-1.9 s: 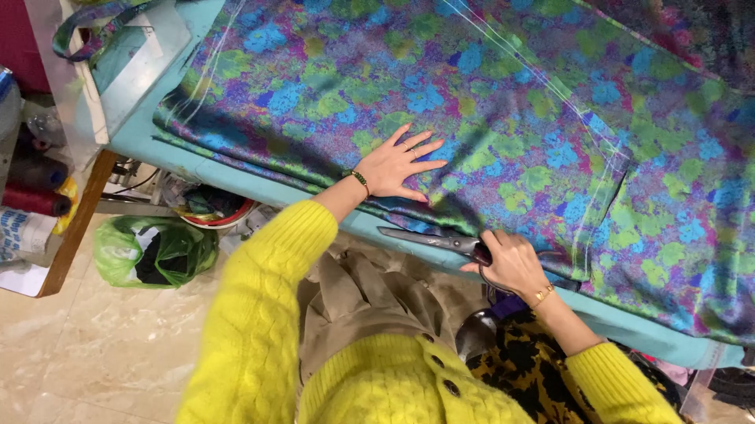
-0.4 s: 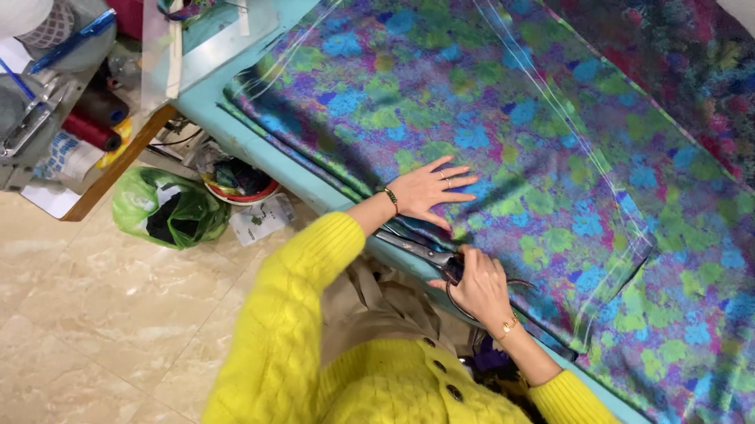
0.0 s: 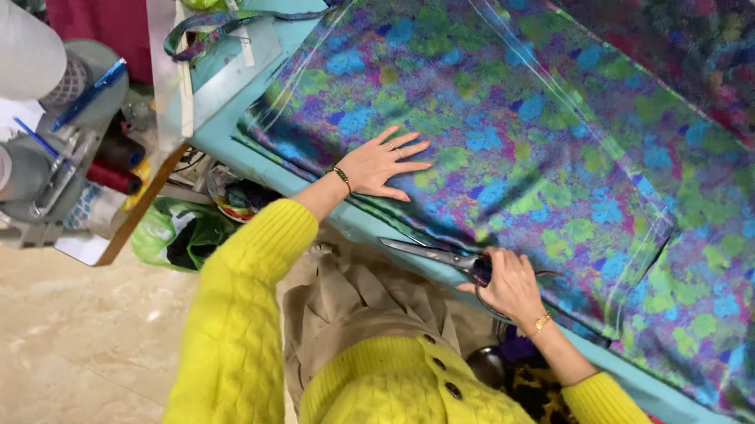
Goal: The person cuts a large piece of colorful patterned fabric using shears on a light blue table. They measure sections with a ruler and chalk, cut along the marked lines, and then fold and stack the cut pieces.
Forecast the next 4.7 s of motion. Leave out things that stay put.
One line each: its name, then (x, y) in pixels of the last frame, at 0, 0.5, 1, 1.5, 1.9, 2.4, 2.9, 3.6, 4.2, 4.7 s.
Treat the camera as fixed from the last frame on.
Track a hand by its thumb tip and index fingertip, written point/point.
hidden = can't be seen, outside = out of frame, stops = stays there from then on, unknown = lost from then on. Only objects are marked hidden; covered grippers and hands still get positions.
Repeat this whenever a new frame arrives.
large metal shears: (460, 260) (445, 248) (427, 239) (415, 231) (402, 225) (399, 225) (381, 214) (354, 198) (344, 193) (328, 183)
left hand: (410, 202)/(431, 165) (406, 198)/(426, 161) (404, 198)/(425, 160) (402, 198)/(423, 160) (400, 197)/(422, 160) (354, 165)/(373, 133) (344, 167)/(366, 133) (343, 167)/(366, 134) (310, 141)/(331, 108) (309, 143)/(330, 109)
right hand: (458, 293)/(487, 253) (446, 279)/(469, 243) (427, 266)/(452, 230) (413, 259)/(437, 228) (397, 252)/(419, 226) (393, 254)/(420, 212) (380, 241)/(405, 215) (352, 227)/(380, 203) (341, 223)/(372, 194) (322, 213)/(354, 186)

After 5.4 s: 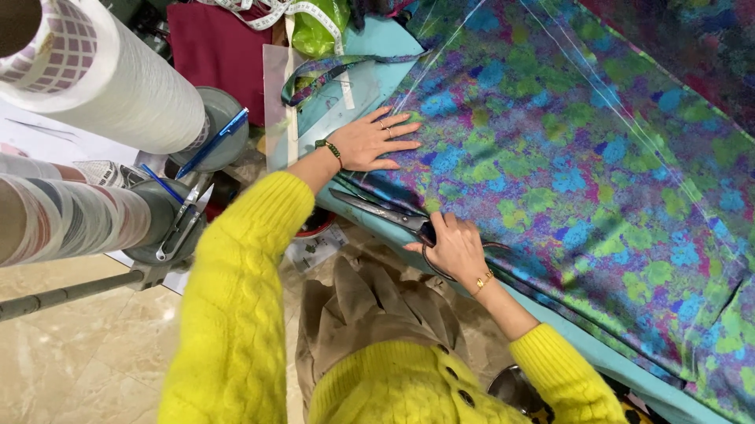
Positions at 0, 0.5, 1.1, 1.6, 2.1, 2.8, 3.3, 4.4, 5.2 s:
large metal shears: (409, 220) (406, 220) (448, 290) (461, 306) (540, 343) outside outside stops
large colorful patterned fabric: (720, 177) (720, 177) (720, 177) (720, 177) (720, 177) (720, 177) outside outside outside
left hand: (401, 167)/(420, 145) (400, 166)/(421, 144) (413, 178)/(412, 161) (389, 207)/(386, 171) (497, 266)/(505, 231) (651, 351)/(684, 345) (656, 353)/(684, 352) (648, 272)/(652, 268) (642, 273)/(648, 269)
right hand: (405, 250)/(436, 226) (399, 245)/(426, 226) (443, 320)/(462, 288) (455, 339)/(472, 321) (504, 352)/(507, 353) (716, 414)/outside outside outside (697, 367)/(720, 358)

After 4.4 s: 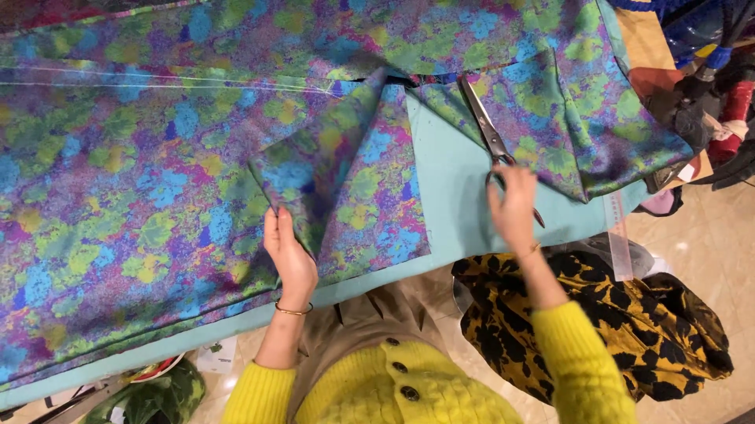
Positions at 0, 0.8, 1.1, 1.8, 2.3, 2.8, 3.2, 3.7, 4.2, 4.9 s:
chalk-lined patterned fabric panel: (142, 200) (137, 198) (138, 201) (149, 193) (156, 191) (164, 196) (148, 197) (125, 188) (146, 200) (146, 200)
left hand: (279, 215)/(285, 205) (286, 215)/(293, 204) (349, 230)/(357, 219) (412, 262)/(419, 241) (418, 261)/(422, 243) (385, 253)/(402, 234) (298, 226)/(301, 232) (171, 222)/(104, 240) (403, 239)/(396, 218) (407, 227)/(401, 206)
right hand: (490, 183)/(492, 169) (423, 230)/(430, 207) (423, 236)/(431, 211) (444, 243)/(446, 229) (445, 245)/(446, 233) (575, 218)/(588, 210) (597, 214)/(621, 210) (664, 207)/(674, 207) (699, 183)/(709, 181) (683, 166)/(691, 176)

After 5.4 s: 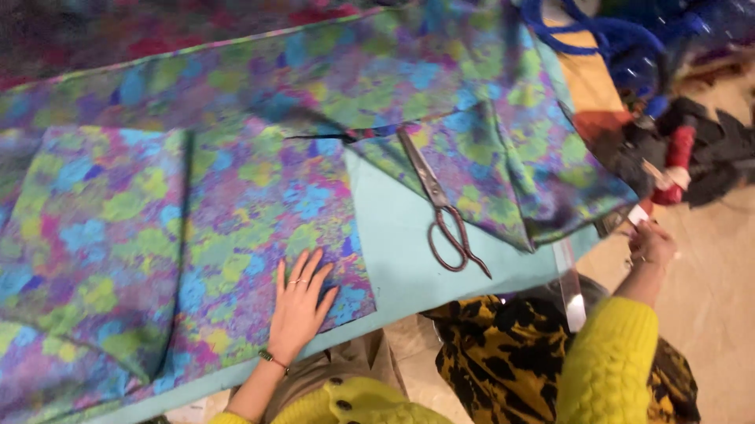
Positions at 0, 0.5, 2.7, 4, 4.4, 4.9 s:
chalk-lined patterned fabric panel: (77, 253) (77, 253) (30, 256) outside stops
clear straight ruler with red markings: (569, 283) (569, 283) hidden (193, 347) stops
white tailor's chalk: (638, 216) (659, 218) outside (219, 365) (220, 358) (215, 363)
left hand: (337, 289)/(333, 265) (340, 287)/(336, 263) (37, 309)/(21, 295) (163, 358)/(145, 351) (156, 358)/(139, 354) (181, 352)/(180, 340)
right hand: (640, 217)/(647, 220) (642, 225)/(642, 231) (620, 414)/(615, 417) (367, 263)/(364, 269) (374, 258)/(372, 264) (372, 258)/(371, 263)

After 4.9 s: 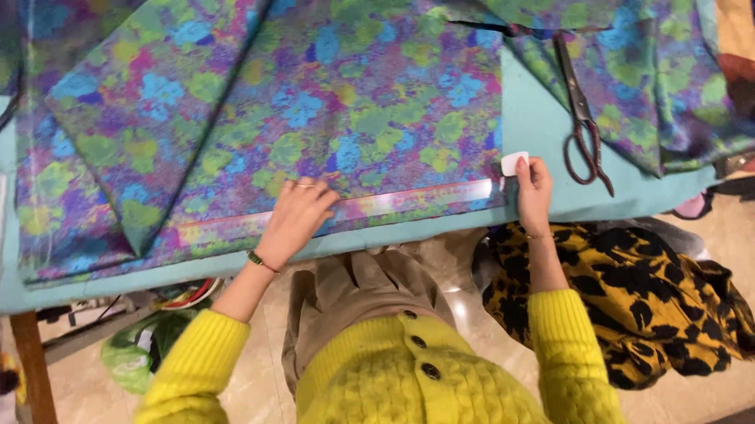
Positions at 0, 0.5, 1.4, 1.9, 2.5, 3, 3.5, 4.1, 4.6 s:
clear straight ruler with red markings: (348, 210) (347, 209) (375, 215) (368, 213) (346, 214) (346, 220) (336, 218) (334, 213) (367, 210)
white tailor's chalk: (513, 164) (488, 173) (475, 207) (442, 215) (419, 218) (398, 222) (241, 269) (208, 262) (241, 244)
left hand: (333, 214)/(337, 202) (379, 203)/(410, 201) (392, 194)/(421, 198) (442, 194)/(454, 203) (433, 199)/(446, 201) (288, 234)/(287, 227) (211, 232)/(209, 223) (223, 222)/(250, 227) (273, 222)/(291, 228)
right hand: (521, 157)/(515, 164) (482, 175)/(485, 181) (476, 216)/(469, 212) (446, 224)/(435, 219) (522, 204)/(520, 192) (401, 224)/(396, 214) (249, 271)/(242, 268) (213, 271)/(207, 269) (240, 264)/(239, 263)

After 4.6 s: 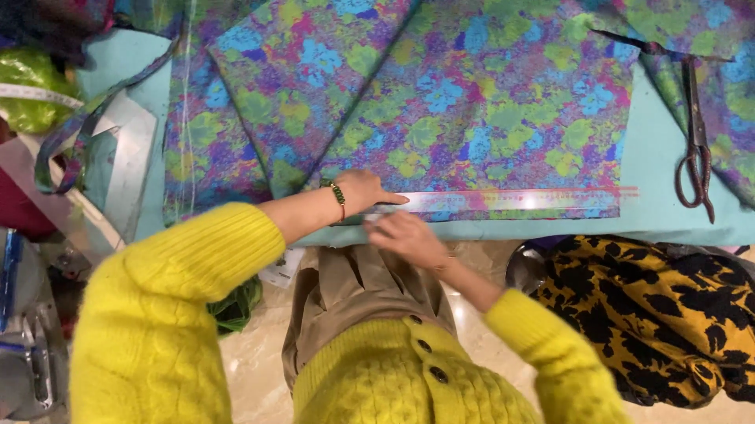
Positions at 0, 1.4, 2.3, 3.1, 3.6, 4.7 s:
chalk-lined patterned fabric panel: (283, 82) (280, 66) (276, 77) stops
clear straight ruler with red markings: (478, 200) (475, 199) (481, 199) (478, 201) (487, 202) (456, 208)
white tailor's chalk: (375, 216) (499, 211) (534, 204) (451, 228) (445, 227) (482, 217)
left hand: (381, 198)/(396, 207) (310, 135)/(316, 133) (372, 206)/(386, 197) (453, 197)/(471, 203) (460, 202)/(481, 211) (322, 212)/(324, 201)
right hand: (373, 234)/(370, 233) (509, 210)/(506, 213) (546, 202)/(543, 208) (458, 239)/(449, 230) (445, 234)/(438, 232) (487, 214)/(488, 213)

